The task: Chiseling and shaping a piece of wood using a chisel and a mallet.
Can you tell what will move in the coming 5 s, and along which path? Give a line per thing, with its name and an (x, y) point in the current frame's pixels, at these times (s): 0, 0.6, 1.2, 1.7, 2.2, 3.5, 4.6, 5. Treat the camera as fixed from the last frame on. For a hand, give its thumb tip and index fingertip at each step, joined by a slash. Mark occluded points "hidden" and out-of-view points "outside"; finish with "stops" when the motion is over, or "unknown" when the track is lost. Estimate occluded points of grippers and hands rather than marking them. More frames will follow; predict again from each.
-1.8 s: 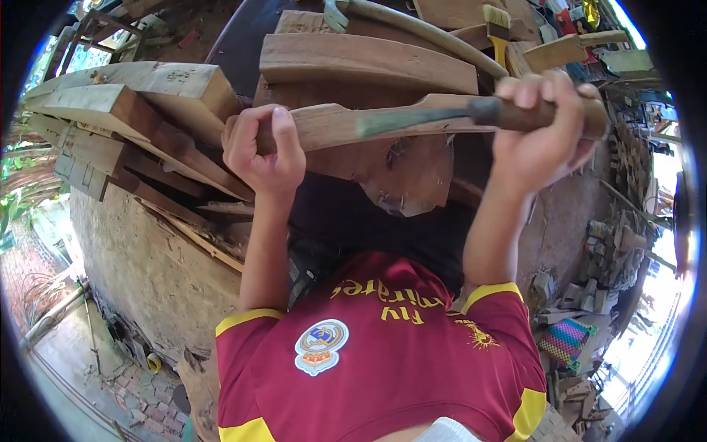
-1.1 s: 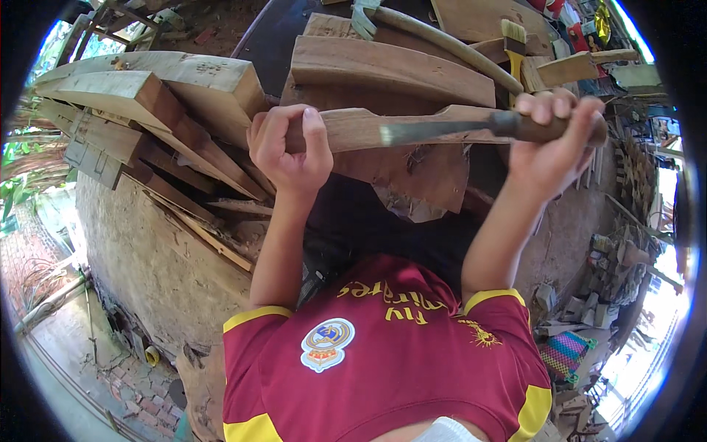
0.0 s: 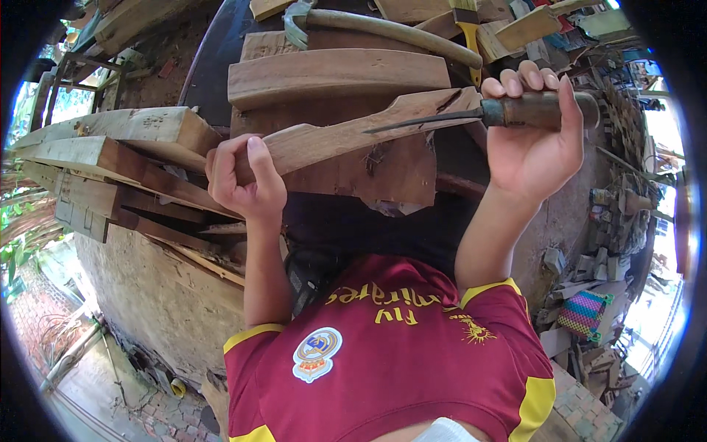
wood-handled chisel: (492, 112) (512, 117) (512, 112) (461, 112) (476, 106) (470, 117) (511, 196) (510, 218)
curved wood piece with notch: (359, 133) (360, 134) (359, 133) (354, 137) (356, 137) (348, 135) (364, 118) (363, 99)
left hand: (256, 138)/(261, 136) (254, 137)/(258, 137) (242, 137)/(247, 137) (244, 138)/(249, 138) (249, 138)/(251, 137) (254, 135)/(259, 134) (251, 119)/(242, 139) (244, 92)/(231, 116)
right hand: (581, 94)/(567, 94) (589, 104)/(573, 107) (578, 102)/(568, 107) (543, 87)/(534, 94) (552, 86)/(537, 92) (521, 88)/(515, 84) (556, 194)/(541, 190) (551, 220)/(538, 215)

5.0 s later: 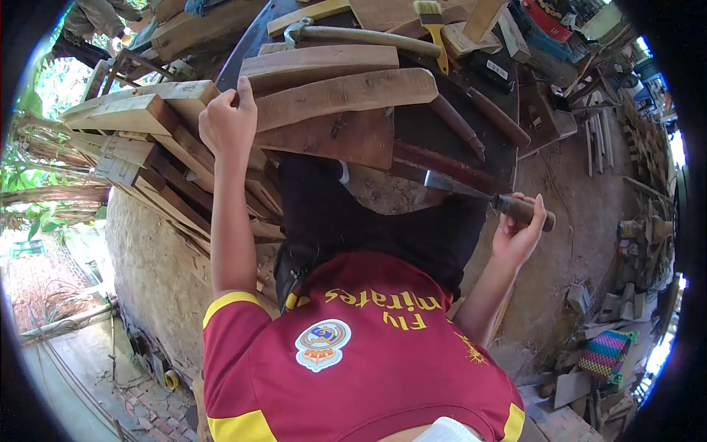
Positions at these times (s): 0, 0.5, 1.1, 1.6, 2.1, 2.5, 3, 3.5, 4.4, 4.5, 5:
wood-handled chisel: (497, 202) (495, 203) (495, 193) (489, 184) (475, 157) (472, 164) (478, 177) (488, 196) (513, 228) (519, 225) (520, 198)
curved wood piece with notch: (342, 93) (332, 95) (340, 112) (344, 120) (347, 113) (342, 108) (353, 114) (353, 114) (353, 114) (353, 114) (280, 98)
plain curved wood block: (320, 63) (320, 63) (320, 63) (320, 63) (320, 63) (320, 63) (320, 63) (337, 58) (366, 7) (353, 8) (353, 8)
left hand: (249, 81)/(242, 101) (264, 125)/(235, 100) (267, 147)/(242, 120) (266, 147)/(245, 115) (263, 141)/(253, 119) (260, 136)/(252, 120) (269, 110)/(255, 80) (302, 70)/(309, 40) (365, 45)/(352, 19) (347, 95)/(340, 61) (262, 152)/(243, 132)
right hand: (543, 199)/(528, 196) (537, 200)/(524, 198) (536, 190)/(520, 188) (532, 182)/(516, 177) (528, 172)/(512, 157) (524, 176)/(509, 164) (529, 188)/(514, 175) (535, 214)/(525, 203) (552, 254)/(543, 240) (556, 250)/(548, 236) (560, 221)/(553, 207)

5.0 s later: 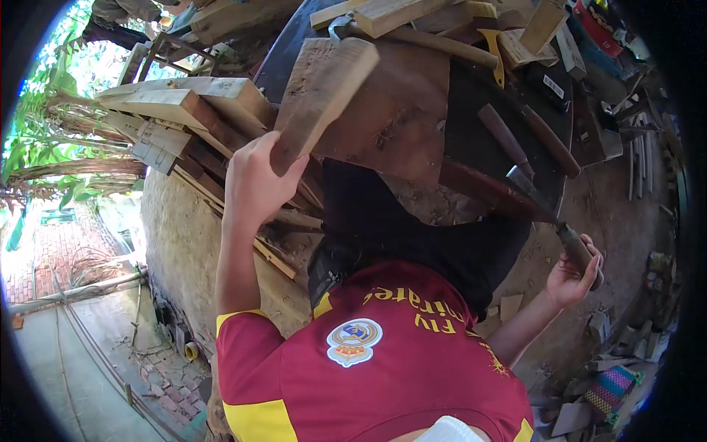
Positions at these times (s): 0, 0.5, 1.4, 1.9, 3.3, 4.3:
wood-handled chisel: (561, 229) (517, 165) (507, 160) (507, 163) (421, 180) (408, 203)
curved wood piece with notch: (326, 97) (317, 107) (287, 76) (283, 73) (281, 97) (281, 97)
left hand: (304, 155)/(285, 132) (300, 164)/(275, 150) (288, 117)/(263, 120) (290, 109)/(255, 108) (426, 198)/(434, 173) (431, 203)/(415, 194)
right hand: (596, 260)/(592, 244) (558, 191)/(557, 176) (548, 188)/(550, 172) (547, 194)/(549, 176) (443, 244)/(455, 215) (498, 202)/(509, 171)

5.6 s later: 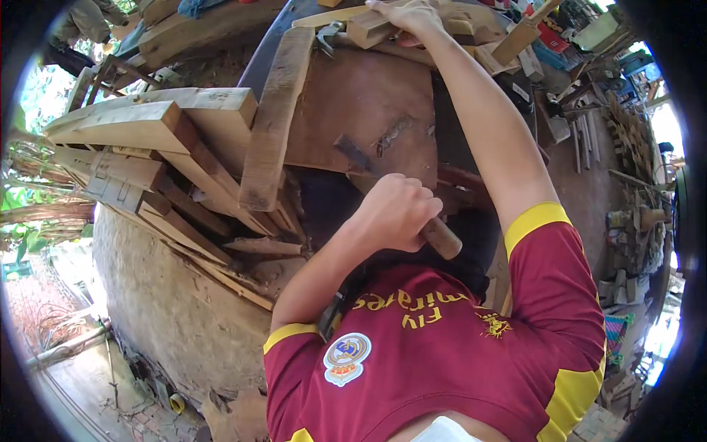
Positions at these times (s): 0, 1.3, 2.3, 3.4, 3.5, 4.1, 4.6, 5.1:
wood-handled chisel: (407, 204) (391, 155) (397, 156) (378, 136) (377, 135) (374, 132) stops
plain curved wood block: (387, 22) (524, 161) (461, 162) (459, 164) (459, 165) (454, 165) (520, 202) (491, 182)
left hand: (413, 234)/(419, 216) (406, 173)/(405, 152) (401, 163)/(400, 146) (384, 143)/(384, 128) stops
right hand: (373, 2)/(416, 5) (510, 245)/(504, 183) (463, 219)/(484, 166) (463, 221)/(483, 166) (462, 220)/(484, 166) (461, 220)/(479, 170) (470, 235)/(482, 196) (444, 229)/(469, 192)

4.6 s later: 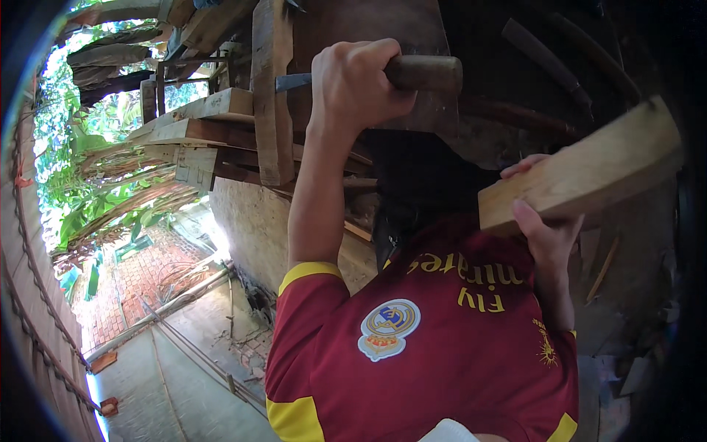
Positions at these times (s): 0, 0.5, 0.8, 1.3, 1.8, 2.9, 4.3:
wood-handled chisel: (389, 73) (390, 70) (389, 71) (392, 70) (394, 60) (389, 56) (387, 53)
plain curved wood block: (591, 171) (548, 132) (583, 154) (579, 163) (495, 109) (578, 135) (617, 198)
left hand: (404, 78)/(391, 62) (403, 79)/(393, 61) (405, 78)/(393, 61) (403, 73)/(393, 61) (403, 66)/(390, 56) (400, 58)/(386, 53) (402, 55)/(387, 49)
right hand: (519, 205)/(546, 147) (484, 193)/(524, 141) (521, 179)/(564, 146) (503, 175)/(563, 147) (491, 171)/(555, 133) (529, 191)/(585, 136) (579, 194)/(567, 155)

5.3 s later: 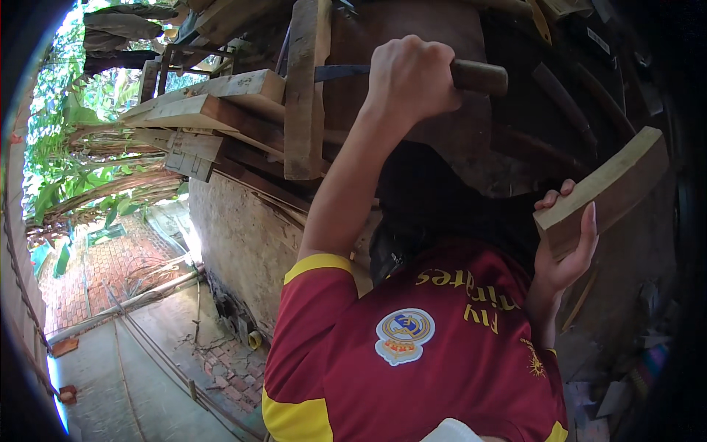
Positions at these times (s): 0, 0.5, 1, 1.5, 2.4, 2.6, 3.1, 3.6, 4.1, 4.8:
wood-handled chisel: (431, 73) (429, 65) (425, 63) (430, 62) (427, 62) (429, 60) (385, 49) (447, 113) (434, 93) (428, 84)
plain curved wood block: (608, 188) (550, 139) (565, 146) (609, 170) (576, 143) (520, 121) (490, 127) (576, 136) (581, 138) (603, 148)
left hand: (447, 82)/(436, 71) (446, 74)/(434, 65) (440, 71)/(432, 61) (442, 68)/(431, 62) (442, 67)/(429, 60) (443, 64)/(431, 56) (401, 56)/(389, 50) (455, 129)/(447, 111) (441, 108)/(434, 86) (437, 95)/(427, 75)
right hand: (590, 208)/(577, 176) (523, 206)/(518, 177) (547, 204)/(530, 179) (592, 200)/(572, 165) (548, 199)/(541, 165) (502, 197)/(506, 167) (481, 206)/(489, 173) (552, 186)/(543, 156) (554, 185)/(549, 154) (577, 193)/(572, 152)

